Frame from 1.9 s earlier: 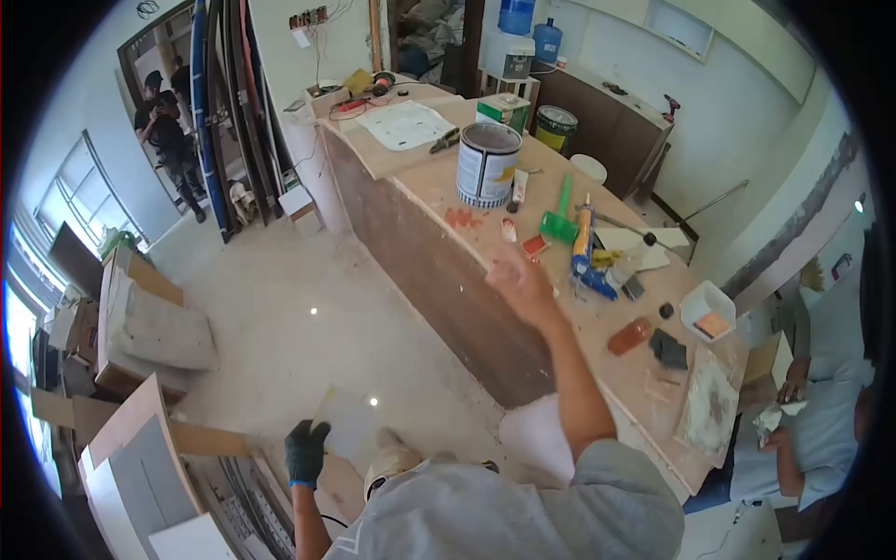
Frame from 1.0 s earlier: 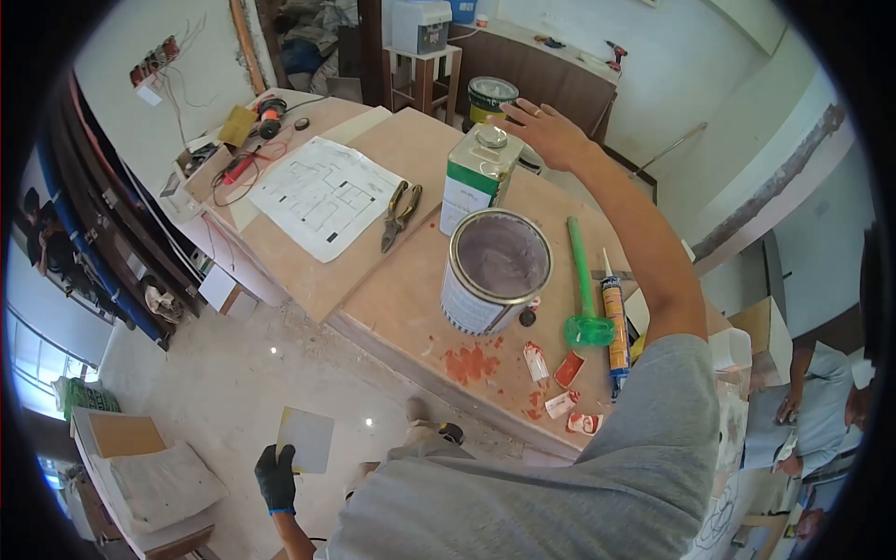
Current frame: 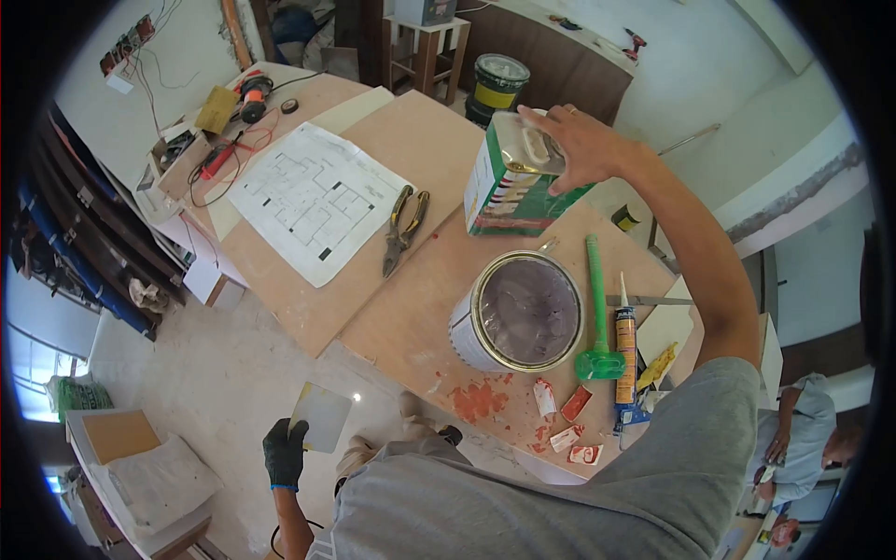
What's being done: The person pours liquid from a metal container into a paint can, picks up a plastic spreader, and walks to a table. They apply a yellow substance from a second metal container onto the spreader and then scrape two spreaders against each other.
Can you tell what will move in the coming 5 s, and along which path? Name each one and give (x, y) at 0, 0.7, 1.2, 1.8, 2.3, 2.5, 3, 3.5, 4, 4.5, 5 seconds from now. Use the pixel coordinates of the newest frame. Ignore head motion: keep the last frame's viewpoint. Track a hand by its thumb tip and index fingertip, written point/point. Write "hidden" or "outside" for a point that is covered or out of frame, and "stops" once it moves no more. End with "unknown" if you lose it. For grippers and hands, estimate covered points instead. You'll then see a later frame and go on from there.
grey plastic spreader with yellow edge: (321, 417) (307, 408) (308, 418) (310, 413) (315, 412) (313, 411) (300, 416) (242, 460) (204, 525) (165, 520) (141, 520)
green and white metal tin with clean top: (521, 179) (566, 144) (520, 194) (528, 194) (528, 200) (527, 202) (514, 193) (514, 193) (514, 193) hidden hidden
left hand: (303, 423)/(300, 427) (288, 415)/(284, 417) (288, 425)/(286, 427) (293, 421)/(289, 422) (297, 421)/(292, 422) (297, 420)/(292, 421) (286, 426)/(285, 427) (237, 473)/(239, 470) (203, 538)/(210, 534) (168, 532)/(174, 532) (146, 529)/(151, 530)
right hand: (563, 190)/(525, 110) (622, 177)/(568, 79) (553, 210)/(534, 126) (558, 165)/(562, 149) (560, 181)/(553, 152) (561, 181)/(551, 151) (527, 143)/(515, 108) (182, 392)/(141, 377) (185, 513)/(175, 509) (148, 511)/(148, 508) (128, 517)/(125, 515)

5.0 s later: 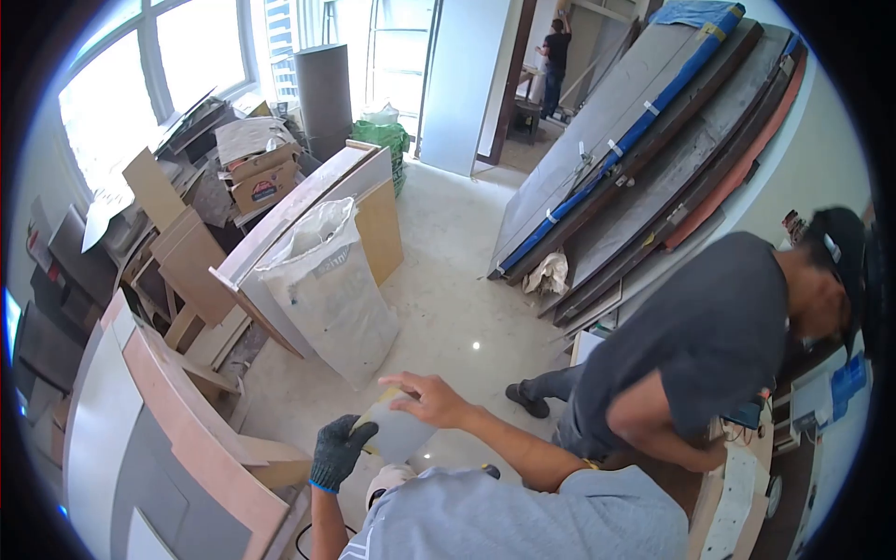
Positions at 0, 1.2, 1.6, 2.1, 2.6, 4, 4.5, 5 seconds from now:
grey plastic spreader with yellow edge: (398, 427) (442, 174) (458, 129) (487, 106) (505, 88) (571, 90) (565, 80) (525, 58)
left hand: (373, 427)/(368, 426) (438, 175)/(438, 184) (455, 126)/(453, 135) (484, 104)/(481, 109) (504, 84)/(503, 89) (571, 84)/(569, 90) (565, 77)/(563, 81) (527, 58)/(523, 58)
right hand: (392, 402)/(387, 387) (461, 157)/(461, 159) (476, 124)/(476, 125) (501, 102)/(501, 105) (517, 87)/(517, 90) (581, 93)/(580, 95) (569, 79)/(568, 81) (555, 80)/(555, 82)

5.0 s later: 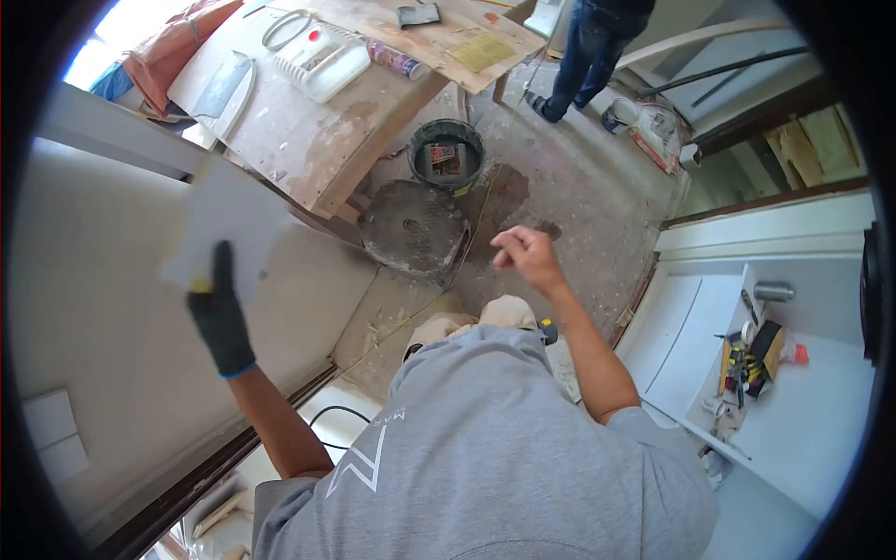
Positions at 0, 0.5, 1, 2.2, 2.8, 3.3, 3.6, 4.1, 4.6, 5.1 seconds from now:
grey plastic spreader with yellow edge: (224, 231) (121, 109) (138, 133) (140, 157) (133, 183) (135, 151) (133, 160) (138, 150) (138, 144) (135, 151)
left hand: (223, 258)/(215, 244) (117, 122)/(98, 106) (113, 167)/(120, 123) (119, 178)/(121, 142) (112, 204)/(112, 166) (122, 170)/(121, 136) (116, 185)/(118, 148) (118, 178)/(120, 139) (120, 171)/(126, 131) (120, 166)/(118, 149)
right hand: (501, 232)/(496, 246) outside outside outside outside outside outside outside outside outside

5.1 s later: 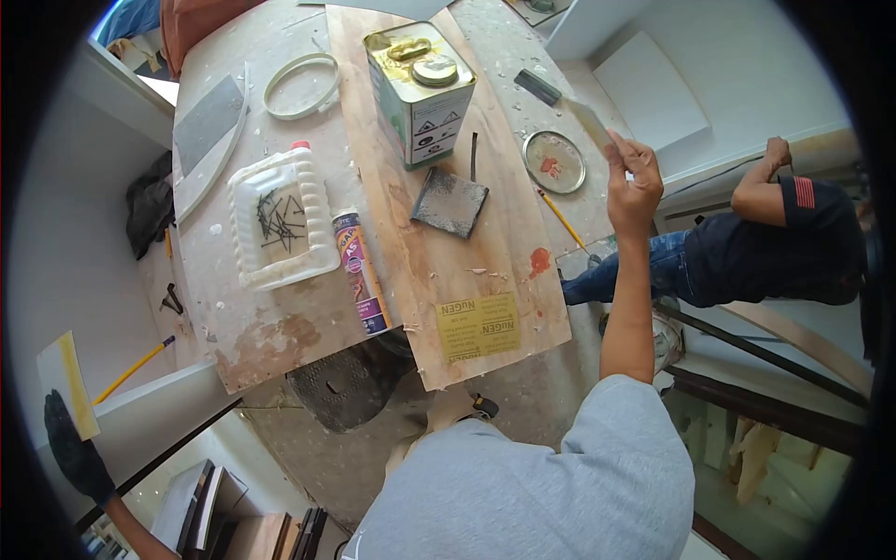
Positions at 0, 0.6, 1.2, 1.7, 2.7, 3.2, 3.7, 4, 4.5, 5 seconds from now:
grey plastic spreader with yellow edge: (66, 386) (71, 387) (69, 389) (69, 384) (70, 385) (71, 383) (71, 385) (71, 387) (75, 403) (252, 542)
green metal tin with yellow glue-stained top: (419, 95) (419, 95) (419, 95) (419, 95) (419, 95) (419, 95) (413, 86) (395, 95) (240, 423) outside
plastic spreader with wide yellow glue smear: (589, 125) (456, 86) (338, 95) (584, 137) (512, 155) (511, 160) (511, 160) (511, 160) hidden hidden
right hand: (605, 148)/(610, 128) (483, 121)/(466, 99) (388, 103)/(392, 79) (599, 159)/(607, 154) (487, 163)/(488, 161) (425, 143)/(510, 101) (401, 108)/(476, 60) (381, 100)/(435, 43) (264, 553)/(159, 493) outside

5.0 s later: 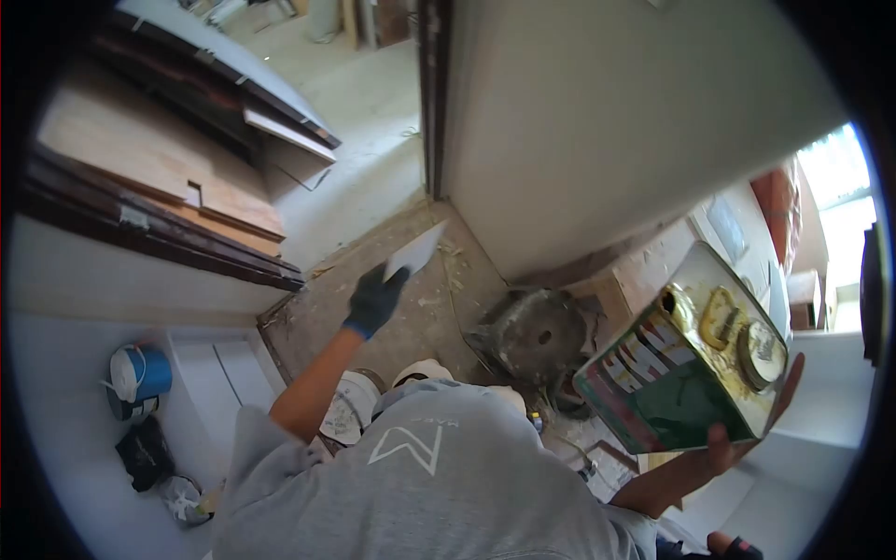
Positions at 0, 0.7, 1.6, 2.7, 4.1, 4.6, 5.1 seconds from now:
grey plastic spreader with yellow edge: (416, 252) (242, 132) outside outside (197, 3) outside outside
green metal tin with yellow glue-stained top: (686, 357) (350, 43) outside outside outside outside outside
left hand: (404, 270)/(399, 267) (242, 140)/(246, 152) (263, 1)/(263, 3) outside (198, 2)/(197, 7) outside outside/(193, 2)
right hand: (726, 424)/(794, 359) (368, 54)/outside outside outside outside outside outside

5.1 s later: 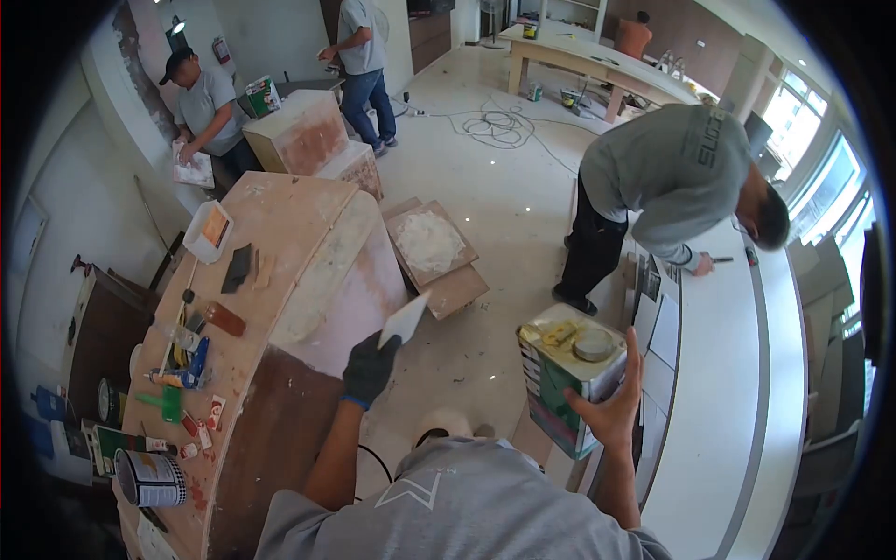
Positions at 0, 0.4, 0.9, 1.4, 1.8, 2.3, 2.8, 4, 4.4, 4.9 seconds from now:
grey plastic spreader with yellow edge: (405, 321) (409, 230) (421, 158) (407, 152) (400, 149) (389, 84) (334, 83) (258, 100) (244, 111) (241, 111)
green metal tin with yellow glue-stained top: (571, 378) (525, 185) (476, 113) (476, 79) (468, 56) (434, 53) (380, 51) (298, 67) (287, 74) (279, 76)
left hand: (396, 339)/(388, 336) (410, 236)/(405, 247) (427, 159)/(422, 171) (439, 261)/(432, 276) (400, 148)/(396, 155) (389, 82)/(384, 91) (336, 81)/(332, 89) (259, 98)/(256, 105) (244, 109)/(242, 115) (242, 108)/(240, 113)
right hand: (576, 392)/(633, 329) (537, 203)/(559, 145) (488, 122)/(486, 89) (483, 84)/(476, 61) (471, 59)/(472, 39) (436, 57)/(434, 42) (383, 54)/(381, 40) (300, 68)/(301, 57) (288, 75)/(290, 65) (281, 79)/(283, 70)

